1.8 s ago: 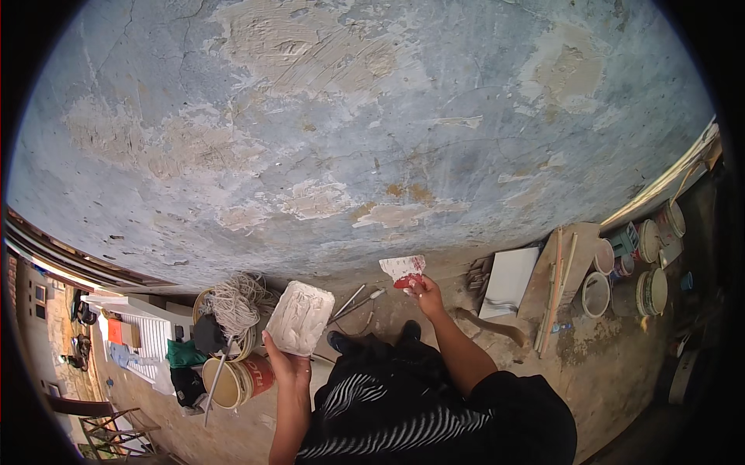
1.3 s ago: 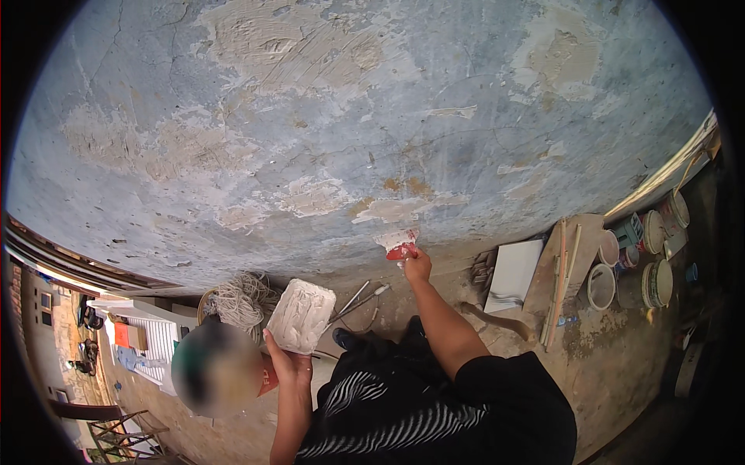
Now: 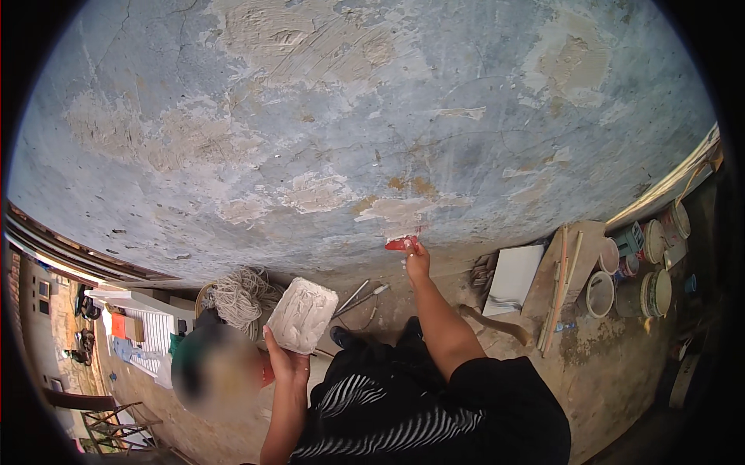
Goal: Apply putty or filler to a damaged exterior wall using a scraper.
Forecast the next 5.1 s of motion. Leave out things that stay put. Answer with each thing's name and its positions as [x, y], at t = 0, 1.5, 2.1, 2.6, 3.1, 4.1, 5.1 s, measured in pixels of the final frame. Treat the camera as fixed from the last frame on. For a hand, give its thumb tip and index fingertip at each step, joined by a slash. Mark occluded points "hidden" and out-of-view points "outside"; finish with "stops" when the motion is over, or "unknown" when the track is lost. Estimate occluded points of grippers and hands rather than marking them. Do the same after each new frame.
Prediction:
rectangular putty tray: [303, 315] [247, 347] [262, 334] [261, 334] [254, 338] [241, 346] hidden
red putty scraper: [403, 237] [257, 356] [334, 312] [379, 282] [367, 270] [345, 279] [345, 265]
left hand: [264, 326]/[285, 311] [214, 356]/[237, 339] [223, 344]/[250, 327] [223, 345]/[247, 327] [218, 349]/[241, 332] [207, 358]/[228, 340] unknown
right hand: [407, 241]/[404, 244] [272, 365]/[268, 359] [351, 325]/[347, 313] [387, 286]/[385, 283] [381, 269]/[376, 267] [360, 281]/[354, 280] [354, 269]/[349, 268]

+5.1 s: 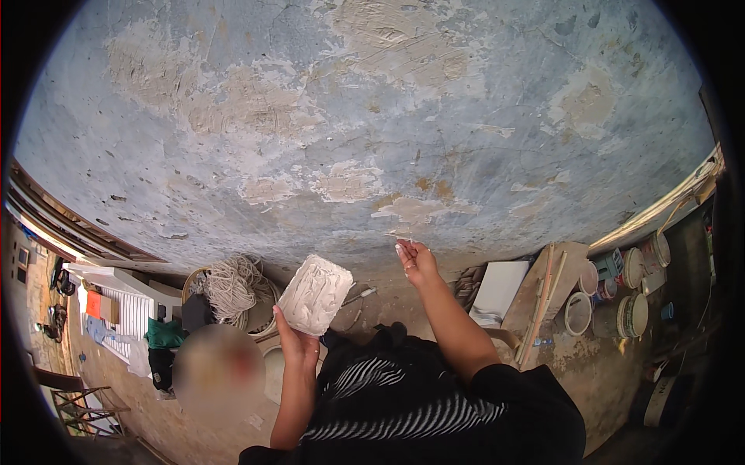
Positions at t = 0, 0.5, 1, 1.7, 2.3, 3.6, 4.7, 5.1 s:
rectangular putty tray: hidden hidden [343, 281] [350, 267] [350, 265] [333, 287] [321, 297] [322, 297]
red putty scraper: [404, 239] [424, 248] [425, 227] [418, 229] [421, 264] [374, 275] [414, 247] [412, 241]
right hand: [412, 244]/[407, 242] [430, 260]/[429, 253] [425, 231]/[427, 230] [425, 237]/[425, 235] [428, 269]/[427, 268] [390, 270]/[383, 266] [427, 253]/[421, 249] [426, 242]/[423, 241]

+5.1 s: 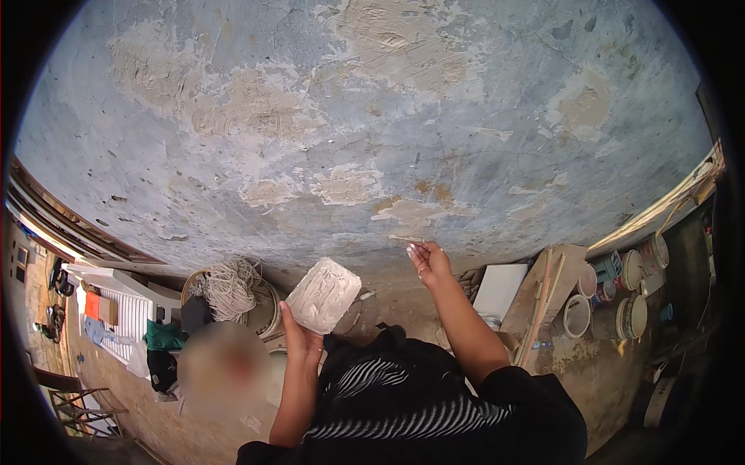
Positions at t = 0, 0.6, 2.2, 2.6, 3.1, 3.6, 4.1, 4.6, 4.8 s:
rectangular putty tray: [324, 295] [318, 298] [326, 298] [338, 283] [342, 271] [364, 273] [350, 281] [298, 294] [300, 297]
red putty scraper: [411, 242] [402, 273] [422, 264] [418, 233] [418, 257] [401, 251] [384, 282] [397, 285] [406, 269]
left hand: [279, 302]/[304, 290] [276, 304]/[301, 291] [283, 305]/[307, 291] [297, 288]/[319, 278] [304, 274]/[324, 266] [328, 274]/[350, 265] [306, 287]/[331, 273] [258, 312]/[279, 294] [261, 313]/[281, 296]
right hand: [425, 242]/[422, 241] [407, 284]/[407, 277] [428, 273]/[427, 270] [420, 236]/[420, 236] [425, 260]/[425, 260] [415, 268]/[407, 257] [406, 298]/[389, 291] [414, 290]/[405, 284] [416, 276]/[414, 271]

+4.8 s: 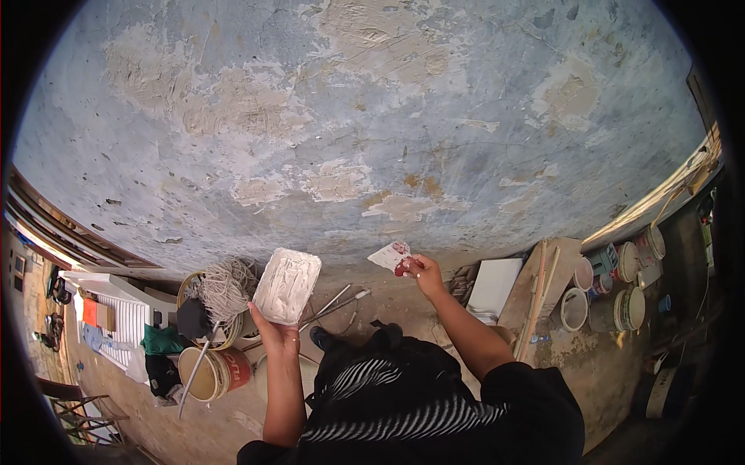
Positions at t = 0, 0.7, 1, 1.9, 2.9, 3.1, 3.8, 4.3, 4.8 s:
rectangular putty tray: [286, 286] [302, 271] [307, 273] [166, 294] [108, 315] [103, 312] [100, 301] [102, 301] [118, 293]
red putty scraper: [393, 258] [402, 262] [370, 242] [162, 308] [103, 326] [100, 322] [112, 306] [121, 303] [203, 283]
left hand: [247, 302]/[268, 286] [266, 282]/[284, 270] [271, 278]/[291, 269] [146, 294]/[162, 288] [95, 318]/[106, 310] [91, 317]/[101, 309] [90, 312]/[101, 301] [92, 312]/[102, 301] [105, 304]/[114, 295]
right hand: [404, 264]/[402, 260] [411, 267]/[410, 265] [384, 249]/[385, 243] [171, 315]/[165, 308] [112, 336]/[104, 330] [105, 327]/[100, 323] [115, 304]/[115, 303] [125, 302]/[123, 302] [207, 286]/[208, 286]

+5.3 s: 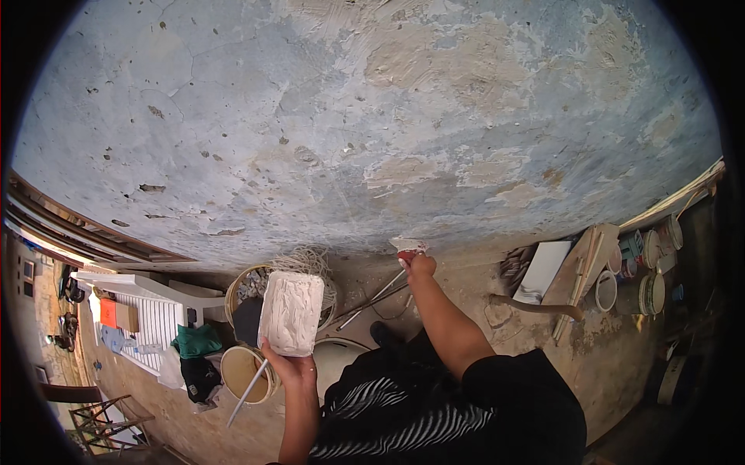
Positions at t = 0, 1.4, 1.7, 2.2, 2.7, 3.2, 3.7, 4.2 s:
rectangular putty tray: [291, 313] hidden [268, 333] [269, 330] [270, 327] [284, 340] [271, 346] hidden
red putty scraper: [409, 249] [368, 273] [364, 271] [366, 273] [367, 271] [376, 281] [375, 282] [370, 278]
right hand: [416, 251]/[416, 251] [379, 265]/[381, 267] [378, 264]/[379, 266] [375, 262]/[377, 264] [376, 259]/[379, 262] [384, 271]/[388, 273] stops

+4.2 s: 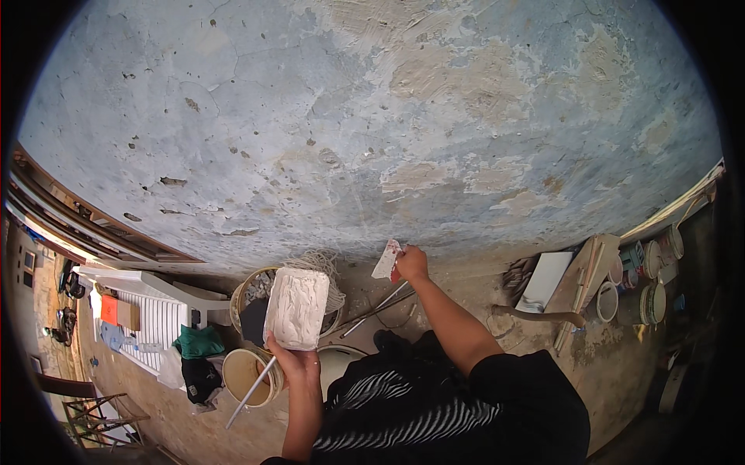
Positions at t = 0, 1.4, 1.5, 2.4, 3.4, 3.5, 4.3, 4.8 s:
rectangular putty tray: hidden [331, 336] [332, 342] [332, 364] [301, 320] [302, 319] stops
red putty scraper: [389, 262] [410, 281] [414, 289] [341, 376] [396, 263] [396, 258] [400, 243] [401, 250]
right hand: [399, 252]/[402, 254] [417, 269]/[421, 269] [423, 280]/[426, 281] [361, 384]/[359, 376] [408, 272]/[399, 266] [408, 266]/[399, 260] [418, 249]/[411, 245] [414, 254]/[407, 249]

